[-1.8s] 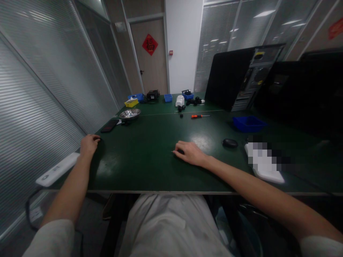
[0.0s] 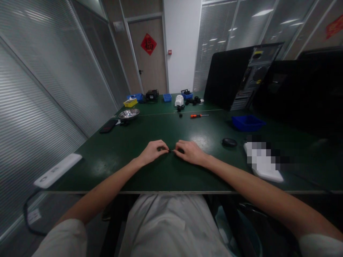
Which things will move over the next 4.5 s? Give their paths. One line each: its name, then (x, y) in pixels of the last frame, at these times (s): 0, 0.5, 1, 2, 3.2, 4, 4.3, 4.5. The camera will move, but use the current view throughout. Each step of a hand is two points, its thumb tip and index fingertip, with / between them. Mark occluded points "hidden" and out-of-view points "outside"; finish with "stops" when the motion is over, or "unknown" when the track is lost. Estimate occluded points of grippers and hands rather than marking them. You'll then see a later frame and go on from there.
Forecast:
small black plastic part: (170, 151) (170, 152) (170, 151) (170, 151) (106, 137) (102, 139) stops
left hand: (168, 152)/(169, 151) (168, 153)/(170, 151) (168, 152)/(170, 150) (168, 149)/(169, 147) (107, 138)/(107, 136) (100, 140)/(103, 139) stops

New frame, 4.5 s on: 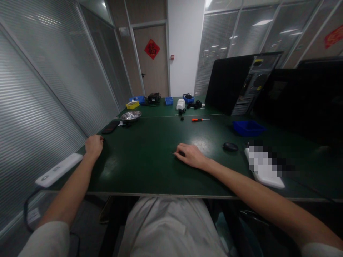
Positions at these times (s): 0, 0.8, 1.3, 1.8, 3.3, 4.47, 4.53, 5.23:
small black plastic part: (105, 140) (172, 153) (172, 154) (172, 155) (151, 144) (102, 142) stops
left hand: (103, 140)/(103, 140) (169, 153)/(170, 153) (170, 155)/(171, 153) (171, 155)/(172, 154) (150, 145)/(152, 142) (102, 141)/(103, 140) stops

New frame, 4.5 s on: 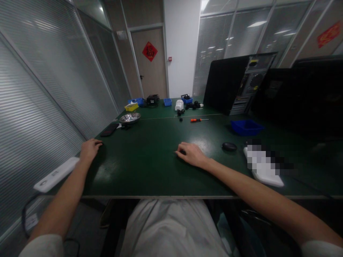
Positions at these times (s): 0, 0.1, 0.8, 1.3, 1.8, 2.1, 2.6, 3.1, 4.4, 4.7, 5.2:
small black plastic part: (101, 145) (102, 145) (101, 144) (100, 144) (101, 144) (102, 144) (166, 150) (173, 154) stops
left hand: (102, 144)/(102, 143) (102, 144)/(102, 143) (100, 144)/(102, 143) (100, 144)/(100, 145) (101, 145)/(100, 145) (100, 145)/(101, 145) (163, 151)/(163, 149) (171, 155)/(172, 153) (171, 157)/(173, 154) (170, 152)/(171, 150) (170, 157)/(173, 154)

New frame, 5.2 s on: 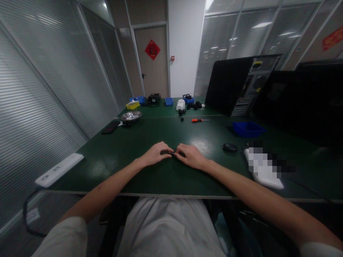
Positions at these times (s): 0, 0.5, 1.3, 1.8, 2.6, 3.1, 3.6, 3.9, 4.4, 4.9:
small black plastic part: (173, 154) (159, 147) (105, 139) (105, 140) (104, 139) (104, 139) (158, 148) (171, 155) stops
left hand: (171, 156)/(174, 153) (157, 147)/(160, 145) (104, 140)/(106, 138) (103, 140)/(106, 138) (102, 140)/(105, 139) (103, 140)/(103, 139) (155, 148)/(156, 147) (170, 156)/(170, 156) stops

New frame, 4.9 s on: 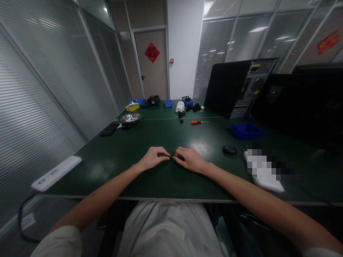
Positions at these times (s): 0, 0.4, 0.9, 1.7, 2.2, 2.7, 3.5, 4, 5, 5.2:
small black plastic part: (171, 158) (172, 158) (172, 158) (172, 157) (132, 143) (100, 143) (101, 143) (170, 156) (172, 157) (173, 158)
left hand: (170, 159)/(171, 157) (171, 160)/(172, 158) (170, 158)/(171, 158) (171, 160)/(172, 158) (132, 144)/(133, 141) (101, 143)/(101, 141) (101, 143)/(100, 143) (169, 157)/(168, 155) (171, 159)/(173, 156) (172, 160)/(174, 158)

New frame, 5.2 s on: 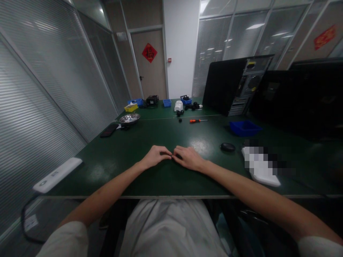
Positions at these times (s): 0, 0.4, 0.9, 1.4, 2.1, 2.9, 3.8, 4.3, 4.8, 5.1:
small black plastic part: (172, 156) (172, 156) (172, 153) (173, 156) (114, 143) (101, 144) (101, 144) (100, 144) (119, 144) (132, 144)
left hand: (171, 158)/(173, 156) (172, 158)/(174, 156) (171, 153)/(172, 153) (172, 159)/(174, 156) (115, 143)/(115, 140) (101, 144)/(102, 143) stops

